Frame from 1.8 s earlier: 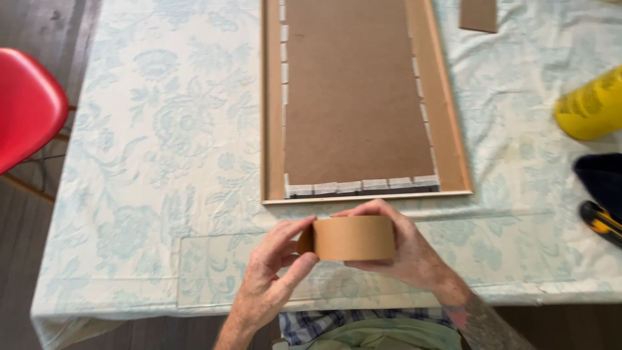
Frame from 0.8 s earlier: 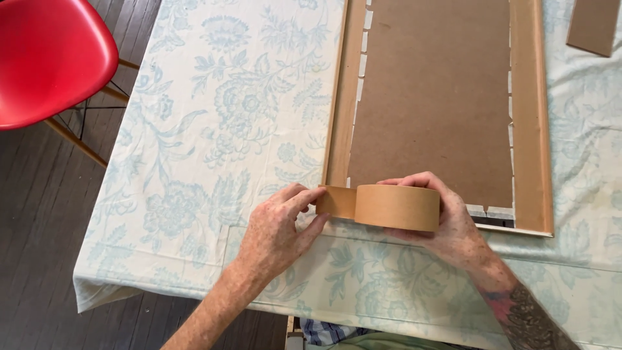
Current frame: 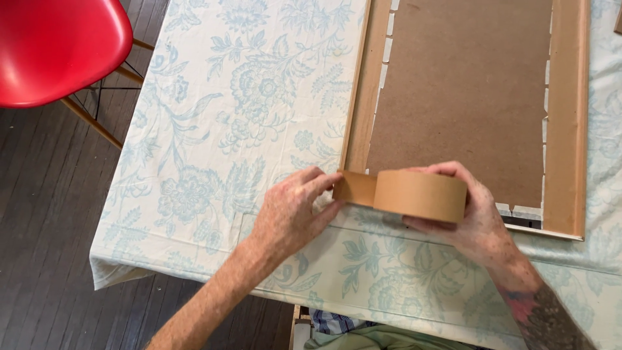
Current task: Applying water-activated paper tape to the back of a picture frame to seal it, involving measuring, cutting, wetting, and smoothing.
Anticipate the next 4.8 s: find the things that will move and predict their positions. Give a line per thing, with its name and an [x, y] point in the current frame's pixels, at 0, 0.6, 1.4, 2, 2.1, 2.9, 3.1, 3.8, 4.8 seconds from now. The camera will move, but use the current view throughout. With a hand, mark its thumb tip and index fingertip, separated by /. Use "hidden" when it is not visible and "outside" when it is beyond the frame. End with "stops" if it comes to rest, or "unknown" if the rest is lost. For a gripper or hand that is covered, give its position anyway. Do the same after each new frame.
roll of brown paper tape: [420, 195] [421, 194] [421, 189] [421, 189] [422, 190] [421, 189] [421, 189] [422, 188] outside
left hand: [340, 202]/[340, 177] [335, 198]/[338, 180] [335, 194]/[340, 178] [336, 193]/[339, 181] [336, 192]/[341, 183] [338, 195]/[339, 188] [338, 192]/[340, 188] [339, 192]/[338, 190] [333, 200]/[336, 196]
right hand: [409, 228]/[425, 177] [406, 223]/[421, 177] [407, 217]/[425, 175] [407, 218]/[425, 175] [408, 218]/[426, 176] [409, 218]/[428, 175] [408, 218]/[427, 176] [409, 217]/[427, 176] outside

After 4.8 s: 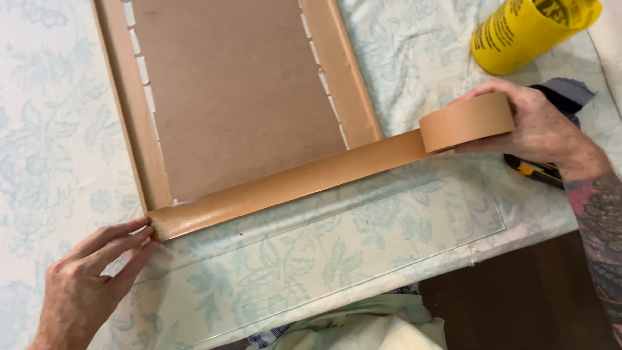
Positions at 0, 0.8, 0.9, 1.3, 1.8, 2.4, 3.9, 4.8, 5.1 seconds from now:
roll of brown paper tape: [466, 122] [459, 124] [457, 126] [439, 137] [422, 143] [401, 144] [495, 118] [565, 113] [565, 113]
left hand: [149, 241]/[149, 236] [146, 242]/[150, 237] [147, 242]/[150, 236] [150, 244]/[151, 238] [152, 243]/[152, 237] [151, 241]/[151, 238] [417, 172]/[401, 175] [542, 242]/[543, 233] [563, 223]/[524, 177]
right hand: [465, 154]/[465, 103] [454, 153]/[449, 112] [453, 154]/[447, 113] [441, 160]/[434, 124] [452, 165]/[430, 125] [449, 159]/[429, 122] [491, 126]/[503, 71] [553, 246]/[560, 198] [556, 204]/[554, 173]

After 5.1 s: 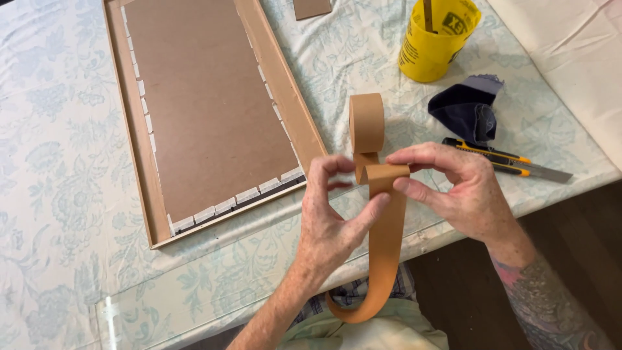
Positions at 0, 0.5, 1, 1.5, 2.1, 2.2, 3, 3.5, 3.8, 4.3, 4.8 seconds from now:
black and orange utility knife: [503, 160] [503, 160] [503, 160] [503, 160] [503, 160] [503, 160] [503, 160] [503, 160] [503, 160] [503, 160] [546, 168]
left hand: [382, 196]/[355, 166] [375, 156]/[374, 150] [371, 148]/[365, 140] [369, 150]/[361, 143] [369, 146]/[366, 143] [371, 147]/[369, 144] [371, 155]/[371, 159] [385, 156]/[370, 160] [314, 151]/[307, 154] [386, 177]/[390, 170] [378, 178]/[378, 169]
right hand: [398, 185]/[392, 162] [389, 148]/[388, 148] [386, 154]/[389, 146] [391, 146]/[391, 142] [395, 148]/[392, 146] [395, 144]/[394, 134] [393, 148]/[396, 149] [391, 157]/[394, 153] [412, 157]/[414, 157] [428, 168]/[434, 171] [515, 198]/[523, 175]

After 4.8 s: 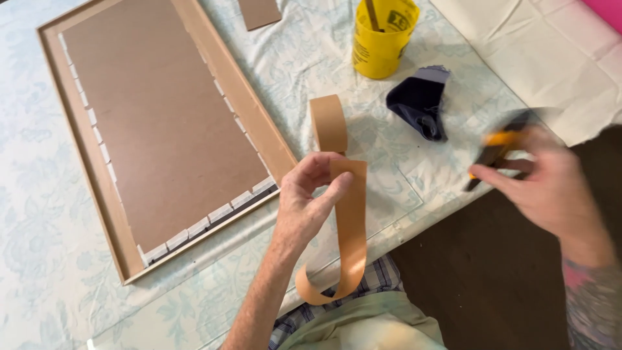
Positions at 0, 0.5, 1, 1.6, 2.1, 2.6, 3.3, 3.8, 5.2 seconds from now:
strip of brown paper tape: hidden hidden hidden hidden hidden hidden hidden [354, 256] [337, 199]
black and orange utility knife: [503, 144] [518, 125] [477, 130] [463, 129] [485, 124] [490, 142] [456, 135] [507, 121] [466, 117]
left hand: [349, 175]/[348, 165] [341, 165]/[340, 155] [346, 164]/[345, 156] [367, 175]/[361, 160] [371, 183]/[367, 165] [366, 184]/[362, 164] [375, 182]/[361, 152] [369, 182]/[365, 175] [271, 121]/[280, 120]
right hand: [479, 175]/[483, 153] [490, 145]/[477, 128] [449, 141]/[445, 131] [434, 135]/[426, 127] [455, 127]/[446, 121] [460, 149]/[454, 140] [426, 139]/[422, 131] [503, 108]/[485, 102] [341, 126]/[324, 84]

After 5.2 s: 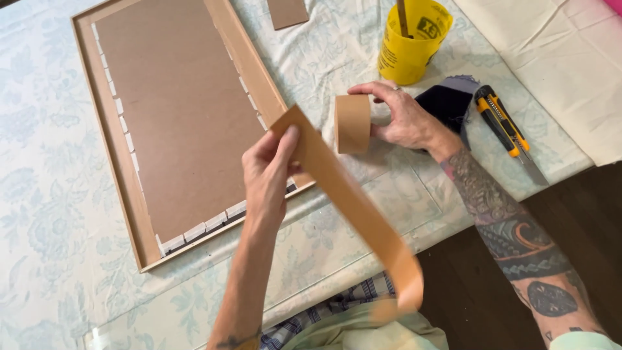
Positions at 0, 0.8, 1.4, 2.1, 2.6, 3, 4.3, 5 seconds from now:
roll of brown paper tape: [353, 123] [324, 108] stops
strip of brown paper tape: [358, 206] [272, 286] [297, 273] [319, 226] [294, 237] [285, 299] [277, 264] [257, 281]
foam brush with wooden handle: [402, 19] [402, 19] [402, 19] [402, 19] [402, 19] [402, 19] hidden [413, 11]
left hand: [298, 125]/[305, 124] [231, 242]/[201, 224] [225, 235]/[234, 225] [188, 244]/[191, 233] [222, 349]/outside [247, 249]/[245, 244] [236, 245]/[230, 228] [421, 69]/[394, 15]
right hand: [363, 132]/[350, 90] [306, 95]/[346, 78] [255, 251]/[244, 229] [352, 257]/[350, 232] [355, 154]/[351, 141] [267, 276]/[263, 266] [352, 215]/[342, 197] [406, 13]/[416, 13]

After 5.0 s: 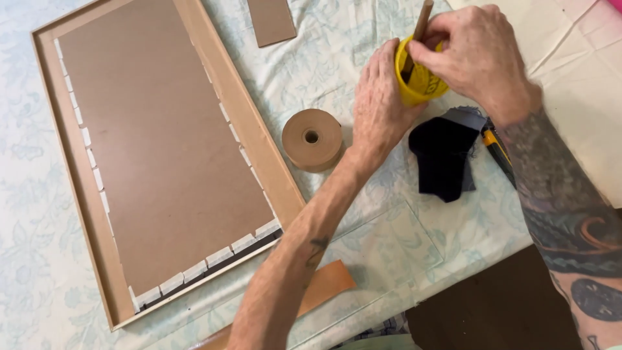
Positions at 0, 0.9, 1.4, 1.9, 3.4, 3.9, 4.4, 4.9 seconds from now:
yellow plastic cup: [418, 72] [421, 93] [409, 77] [379, 131] stops
foam brush with wooden handle: [416, 41] [435, 74] [483, 45] [374, 273] outside outside outside outside
left hand: [424, 99]/[394, 42] [412, 123]/[396, 67] [426, 114]/[373, 54] [203, 349]/[185, 341] outside outside outside outside
right hand: [408, 42]/[419, 40] [424, 67]/[442, 64] [538, 13]/[548, 7] [448, 229]/[418, 209] [311, 321]/[311, 316] [403, 282]/[405, 278] outside [416, 292]/[418, 285]

